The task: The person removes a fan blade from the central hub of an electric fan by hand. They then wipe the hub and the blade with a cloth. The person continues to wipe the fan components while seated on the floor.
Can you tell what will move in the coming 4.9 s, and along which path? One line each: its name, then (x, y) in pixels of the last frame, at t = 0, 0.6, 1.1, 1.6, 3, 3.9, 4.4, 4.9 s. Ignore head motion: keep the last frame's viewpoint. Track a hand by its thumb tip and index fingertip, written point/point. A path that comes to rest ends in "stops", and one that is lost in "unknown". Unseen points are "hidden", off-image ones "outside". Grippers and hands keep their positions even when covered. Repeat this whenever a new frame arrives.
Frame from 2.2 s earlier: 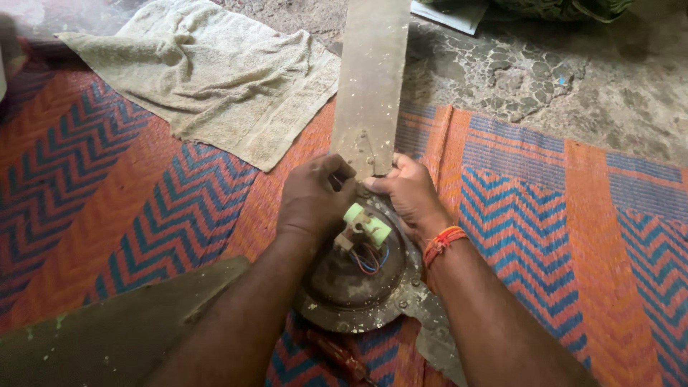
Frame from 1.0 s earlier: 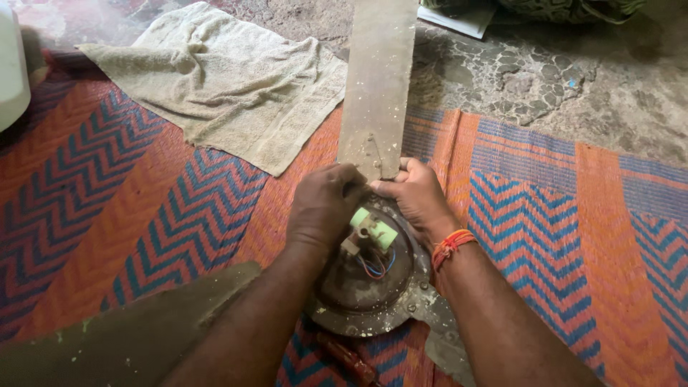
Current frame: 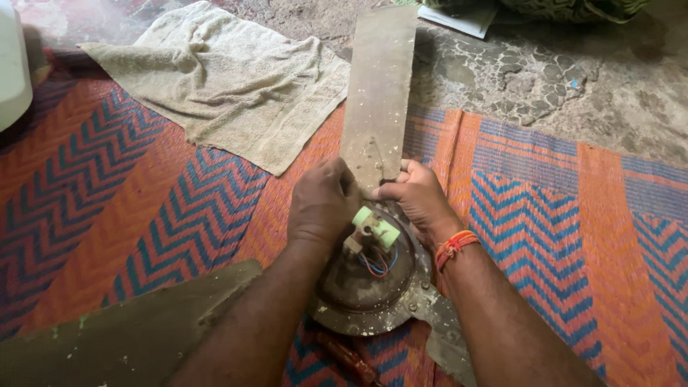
left hand: (352, 184)/(345, 187) (367, 189)/(357, 191) (365, 189)/(353, 191) (365, 193)/(363, 184) (364, 191)/(366, 188) (360, 190)/(357, 183) stops

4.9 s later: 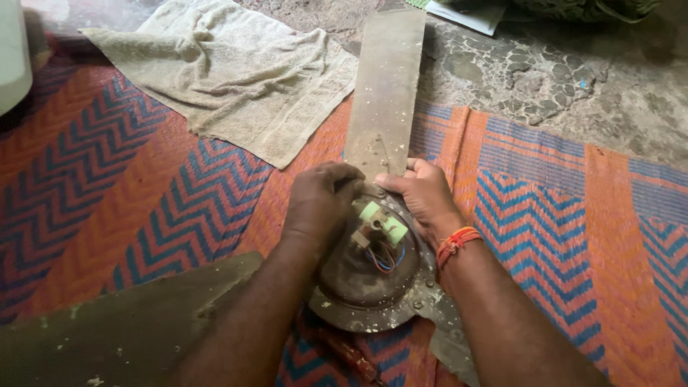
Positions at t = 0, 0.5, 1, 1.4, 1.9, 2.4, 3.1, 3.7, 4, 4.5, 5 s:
left hand: (362, 185)/(359, 180) (362, 190)/(365, 185) (367, 185)/(353, 184) (362, 183)/(362, 183) (369, 187)/(364, 182) (370, 186)/(360, 183) (363, 187)/(365, 185) (372, 190)/(370, 186) (364, 190)/(356, 192) (363, 184)/(347, 188) (367, 184)/(347, 179)
right hand: (381, 176)/(387, 163) (381, 175)/(388, 160) (382, 175)/(388, 159) (381, 176)/(387, 161) (380, 175)/(385, 159) (381, 176)/(387, 160) (381, 176)/(386, 162) (381, 178)/(386, 166) (383, 190)/(386, 176) (385, 204)/(378, 186) (388, 212)/(380, 192)

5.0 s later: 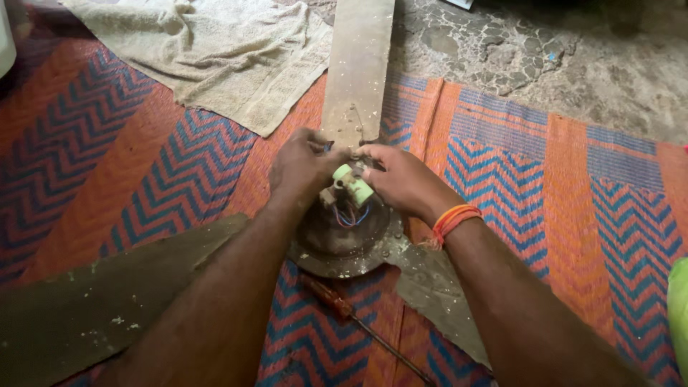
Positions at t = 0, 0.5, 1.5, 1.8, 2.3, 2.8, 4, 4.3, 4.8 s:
right hand: (363, 174)/(357, 157) (365, 181)/(357, 157) (370, 183)/(358, 151) (356, 173)/(349, 145) (360, 179)/(353, 147) (355, 171)/(351, 147) (359, 161)/(349, 152) stops

